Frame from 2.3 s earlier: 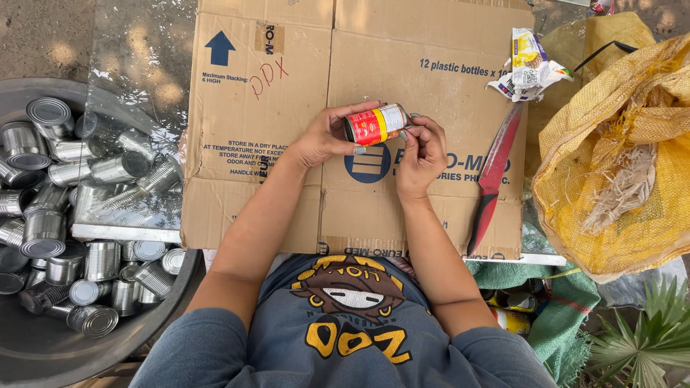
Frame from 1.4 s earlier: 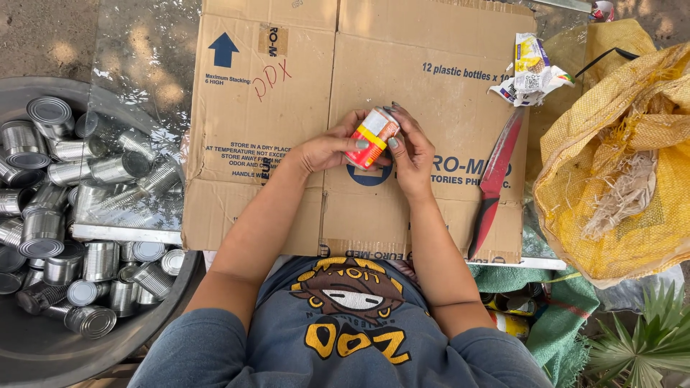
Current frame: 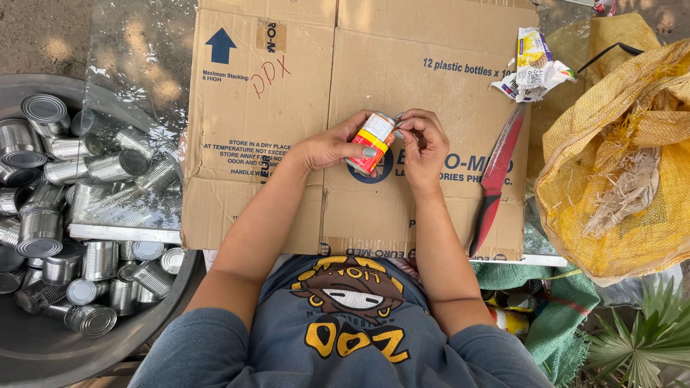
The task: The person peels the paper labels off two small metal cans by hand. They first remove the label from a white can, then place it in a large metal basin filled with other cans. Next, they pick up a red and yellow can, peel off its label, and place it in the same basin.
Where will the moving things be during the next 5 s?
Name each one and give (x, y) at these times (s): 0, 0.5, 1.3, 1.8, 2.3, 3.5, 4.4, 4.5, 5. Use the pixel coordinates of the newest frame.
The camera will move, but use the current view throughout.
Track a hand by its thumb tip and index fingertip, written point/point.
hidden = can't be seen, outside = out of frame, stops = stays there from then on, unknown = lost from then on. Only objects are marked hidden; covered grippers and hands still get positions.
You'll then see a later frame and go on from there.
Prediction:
left hand: (368, 151)/(382, 120) (369, 151)/(383, 121) (369, 150)/(384, 123) (366, 145)/(381, 122) (363, 149)/(378, 118) (366, 165)/(383, 113) (364, 152)/(377, 124) (365, 146)/(380, 114) (372, 157)/(367, 118)
right hand: (401, 126)/(403, 129) (405, 126)/(403, 131) (404, 126)/(404, 132) (395, 132)/(400, 136) (415, 129)/(413, 126) (388, 133)/(396, 145) (387, 136)/(396, 145) (386, 136)/(394, 146) (382, 137)/(390, 148)

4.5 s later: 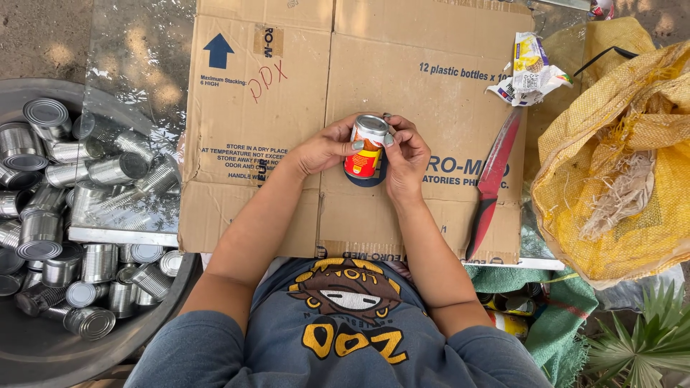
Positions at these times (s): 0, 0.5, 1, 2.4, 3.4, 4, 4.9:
left hand: (363, 148)/(378, 116) (370, 159)/(365, 121) (369, 153)/(372, 121) (366, 151)/(365, 117) (371, 162)/(370, 121) (366, 156)/(375, 118) (368, 165)/(369, 122)

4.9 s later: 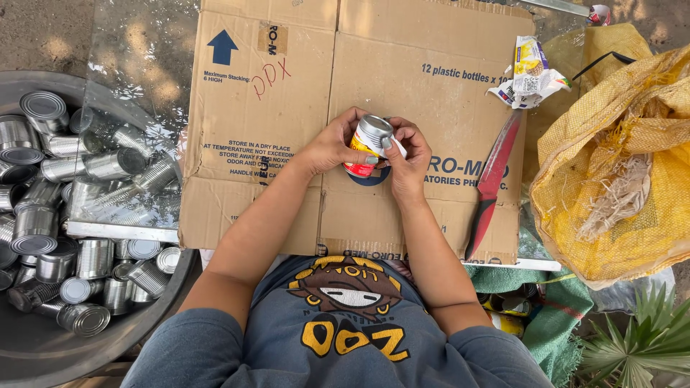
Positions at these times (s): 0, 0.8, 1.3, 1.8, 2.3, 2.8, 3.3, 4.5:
red and yellow paper label: (368, 154) (372, 153) (374, 152) (376, 153) (376, 152) (383, 155) stops
right hand: (385, 138)/(399, 145) (383, 141)/(398, 150) (383, 139)/(396, 150) (380, 141)/(395, 150) (382, 139)/(394, 152) (413, 143)/(406, 139) (384, 143)/(392, 155) (383, 141)/(390, 150)

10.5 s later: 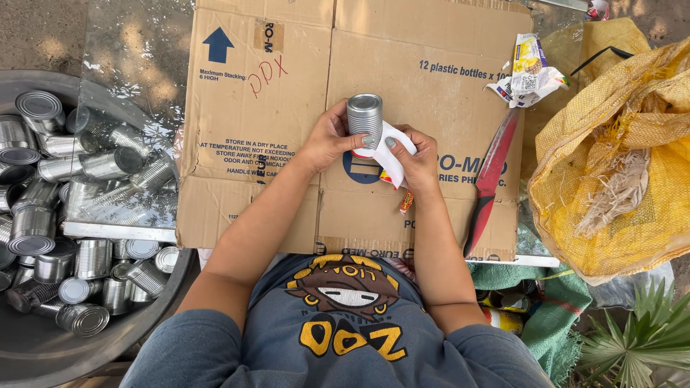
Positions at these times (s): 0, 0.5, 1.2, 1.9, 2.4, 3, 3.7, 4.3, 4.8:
small ribbed metal can: (364, 123) (367, 122) (365, 124) (357, 124) (361, 127) (354, 137) (358, 140) (367, 141) (370, 155)
red and yellow paper label: (392, 154) (394, 155) (393, 153) (395, 155) (420, 164) (391, 150) (431, 145) (510, 92) (499, 79)
left hand: (373, 143)/(367, 109) (374, 145)/(371, 111) (365, 134)/(367, 103) (370, 143)/(362, 106) (360, 132)/(371, 114) (346, 138)/(371, 123) (345, 143)/(385, 124) (366, 144)/(383, 128) (369, 148)/(368, 135)
right hand: (384, 141)/(396, 153) (378, 146)/(391, 156) (374, 146)/(390, 130) (388, 135)/(403, 136) (441, 122)/(433, 119) (376, 148)/(392, 141) (430, 129)/(425, 131) (502, 107)/(529, 74) (502, 110)/(549, 72)

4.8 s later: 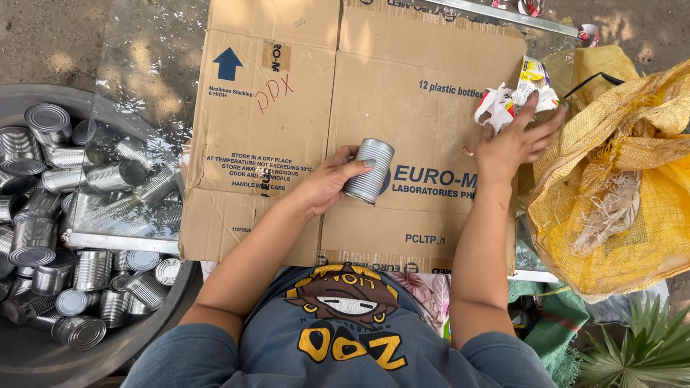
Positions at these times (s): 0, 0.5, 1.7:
small ribbed metal can: (369, 170) (303, 160) hidden
left hand: (368, 163)/(367, 152) (298, 160)/(296, 143) (103, 348)/(64, 358)
right hand: (492, 130)/(534, 96) (327, 186)/(319, 157) (170, 322)/(139, 305)

